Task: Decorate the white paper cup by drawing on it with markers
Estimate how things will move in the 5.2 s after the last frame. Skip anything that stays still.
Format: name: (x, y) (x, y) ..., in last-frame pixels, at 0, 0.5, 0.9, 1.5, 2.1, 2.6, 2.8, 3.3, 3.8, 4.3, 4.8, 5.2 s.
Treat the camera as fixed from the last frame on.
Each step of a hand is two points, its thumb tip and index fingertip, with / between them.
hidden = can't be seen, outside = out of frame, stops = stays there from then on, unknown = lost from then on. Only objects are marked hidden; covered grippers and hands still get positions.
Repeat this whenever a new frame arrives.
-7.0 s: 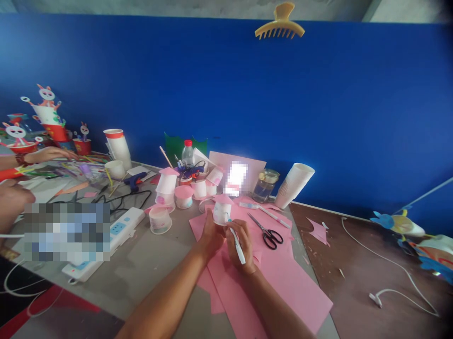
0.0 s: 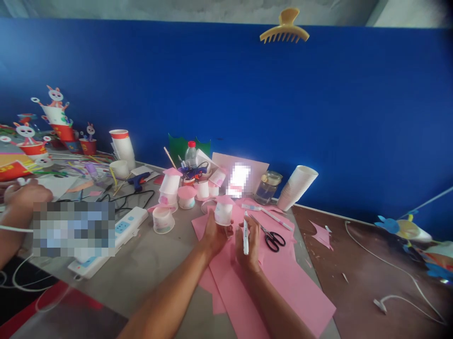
white paper cup with pink cone roof: (224, 212) (223, 211) (228, 214) (233, 219) (226, 214) (227, 216) (223, 215) (222, 213) (217, 211) (215, 209) (224, 217) (228, 220)
white marker with blue band: (246, 236) (247, 230) (244, 225) hidden hidden hidden hidden hidden (230, 210) (229, 209) (242, 216) (246, 220)
left hand: (213, 207)/(227, 216) (213, 208)/(230, 216) (215, 208)/(238, 219) (226, 208)/(241, 222) (216, 203)/(233, 215) (218, 206)/(231, 218) (216, 205)/(229, 216) (214, 205)/(227, 214) (214, 205)/(223, 218) (214, 205)/(221, 209) (222, 213)/(235, 219) (227, 217)/(238, 224)
right hand: (240, 228)/(243, 218) (239, 225)/(244, 215) (240, 227)/(247, 210) (237, 228)/(238, 213) (241, 228)/(238, 219) (244, 226)/(242, 220) (244, 225)/(242, 220) (241, 220)/(239, 219) (227, 235)/(227, 224) (232, 229)/(233, 219) (258, 215)/(258, 218) (261, 214)/(262, 221)

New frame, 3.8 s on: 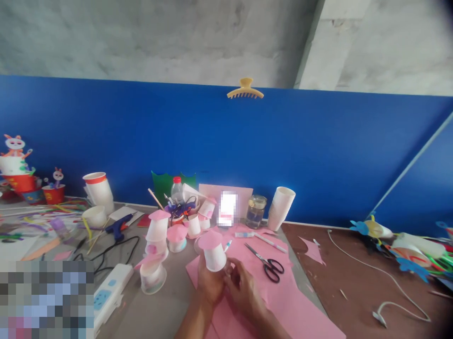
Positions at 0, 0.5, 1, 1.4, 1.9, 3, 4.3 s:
white paper cup with pink cone roof: (213, 251) (211, 249) (221, 258) (226, 261) (228, 263) (226, 262) (226, 266)
white marker with blue band: (226, 248) (225, 246) (239, 252) (244, 256) (246, 259) (243, 261) (241, 265)
left hand: (209, 244)/(221, 258) (210, 244)/(217, 247) (219, 254)/(233, 257) (225, 258)/(237, 263) (226, 261)/(239, 265) (230, 259)/(236, 266) (228, 259)/(233, 271)
right hand: (227, 276)/(225, 263) (232, 269)/(230, 256) (254, 247)/(255, 249) (257, 245)/(259, 252) (258, 241)/(256, 251) (249, 246)/(251, 258) (244, 251)/(248, 264)

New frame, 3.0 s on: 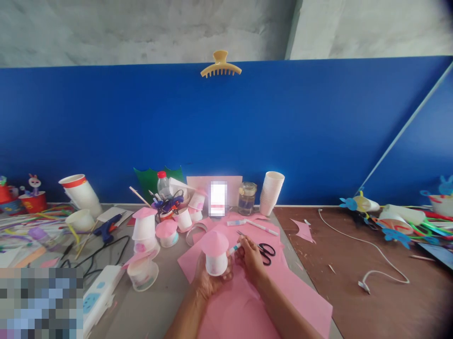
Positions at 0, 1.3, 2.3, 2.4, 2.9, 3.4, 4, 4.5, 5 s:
white paper cup with pink cone roof: (215, 253) (215, 257) (210, 247) (211, 247) (213, 247) (211, 239) (233, 264) (227, 255) (227, 255)
white marker with blue band: (233, 250) (232, 254) (230, 240) (231, 240) (242, 238) (233, 236) stops
left hand: (219, 249)/(225, 256) (217, 250)/(223, 260) (211, 241)/(220, 249) (212, 241)/(221, 250) (210, 240)/(218, 254) (202, 236)/(210, 239) (219, 243)/(225, 245) (219, 252)/(217, 238) (218, 246)/(226, 238)
right hand: (239, 235)/(241, 246) (234, 240)/(239, 252) (229, 243)/(234, 255) (227, 245)/(232, 256) (244, 232)/(246, 239) (238, 239)/(236, 233) (241, 241)/(238, 239) (253, 237)/(250, 240) (226, 269)/(231, 240)

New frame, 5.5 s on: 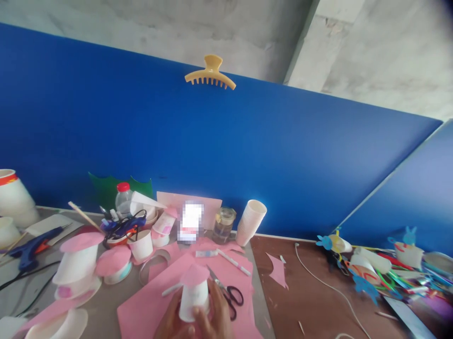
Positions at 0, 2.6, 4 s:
white paper cup with pink cone roof: (194, 294) hidden (217, 282)
white marker with pink band: (234, 263) (235, 287) (211, 323)
right hand: (197, 308)/(207, 281) (226, 295)/(222, 290) (213, 295)/(217, 313)

